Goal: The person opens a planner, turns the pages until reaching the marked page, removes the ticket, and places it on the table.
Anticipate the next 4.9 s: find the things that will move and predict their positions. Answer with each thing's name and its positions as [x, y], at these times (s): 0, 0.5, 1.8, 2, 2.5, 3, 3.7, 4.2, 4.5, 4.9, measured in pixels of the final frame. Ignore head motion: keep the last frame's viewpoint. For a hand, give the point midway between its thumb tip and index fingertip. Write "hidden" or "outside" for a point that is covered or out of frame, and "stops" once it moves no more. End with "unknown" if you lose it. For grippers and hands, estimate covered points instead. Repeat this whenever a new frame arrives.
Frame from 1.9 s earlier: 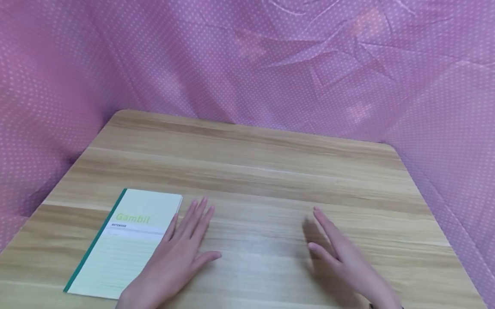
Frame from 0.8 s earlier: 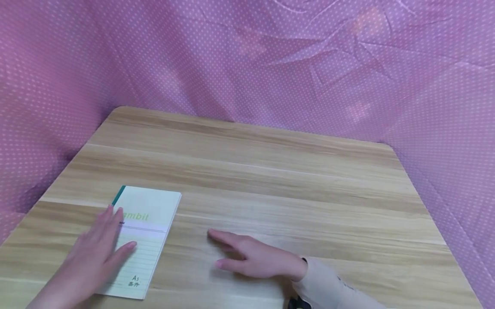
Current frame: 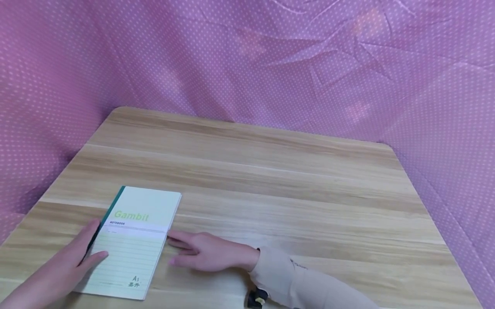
light green notebook: [128, 240] [127, 239] [157, 236] [163, 235] [176, 232] [193, 228] [217, 222] [233, 219] [239, 217] [247, 213]
left hand: [100, 229] [101, 230] [131, 230] [137, 230] [151, 229] [166, 225] [190, 221] [205, 218] [211, 215] [220, 212]
right hand: [164, 245] [162, 245] [191, 240] [197, 239] [209, 236] [223, 231] [245, 226] [260, 221] [266, 219] [272, 215]

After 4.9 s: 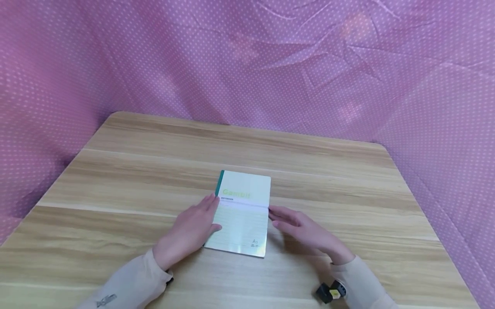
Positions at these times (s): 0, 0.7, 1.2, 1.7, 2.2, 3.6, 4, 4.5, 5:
light green notebook: [241, 212] [253, 207] [259, 205] [262, 205] [262, 205] [264, 205] [263, 202] [262, 203] [258, 202]
left hand: [216, 212] [230, 208] unknown
right hand: [267, 214] [278, 208] [284, 205] [286, 205] [279, 194] [280, 167] [281, 179] [260, 195] [243, 206]

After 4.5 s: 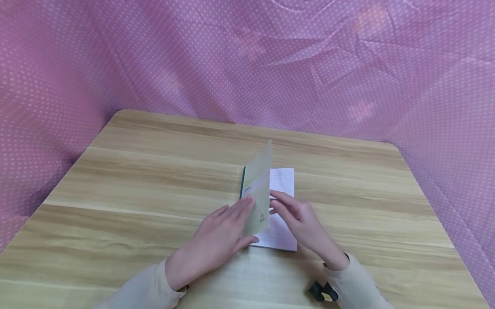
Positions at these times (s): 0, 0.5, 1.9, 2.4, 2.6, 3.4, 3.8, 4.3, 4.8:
light green notebook: [267, 206] [263, 206] [239, 205] stops
left hand: [251, 218] [239, 203] [215, 223] [214, 223] unknown
right hand: [265, 198] [247, 209] [274, 234] [273, 233] [271, 225] [274, 181] [278, 173] [276, 173] [278, 180]

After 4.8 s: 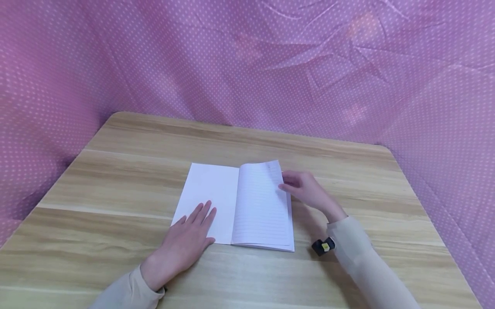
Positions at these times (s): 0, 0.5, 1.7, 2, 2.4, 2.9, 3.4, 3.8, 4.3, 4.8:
left hand: [211, 223] [210, 224] [203, 230] [202, 223] [197, 201] [196, 221] [194, 223] unknown
right hand: [275, 181] [281, 199] [253, 210] [241, 210] [225, 217] [219, 236] [222, 234] [238, 218] [265, 188] [273, 178]

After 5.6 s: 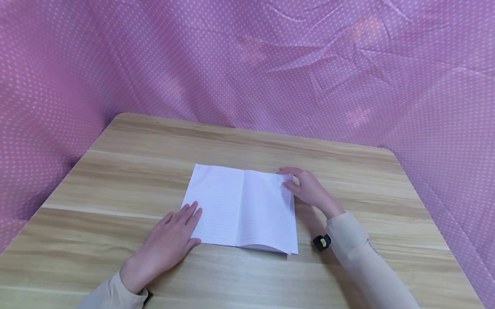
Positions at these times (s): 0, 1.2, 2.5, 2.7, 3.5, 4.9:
right hand: [277, 177] [289, 196] [263, 210] [255, 213] [233, 223] [272, 200]

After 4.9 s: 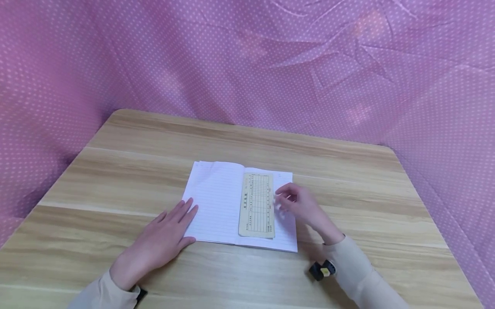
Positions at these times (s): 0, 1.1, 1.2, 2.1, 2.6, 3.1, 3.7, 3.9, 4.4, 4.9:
beige paper ticket: [258, 205] [280, 204] [290, 206] [318, 216] stops
right hand: [271, 198] [287, 208] [296, 209] [327, 218] [310, 217] [279, 244] [276, 249] stops

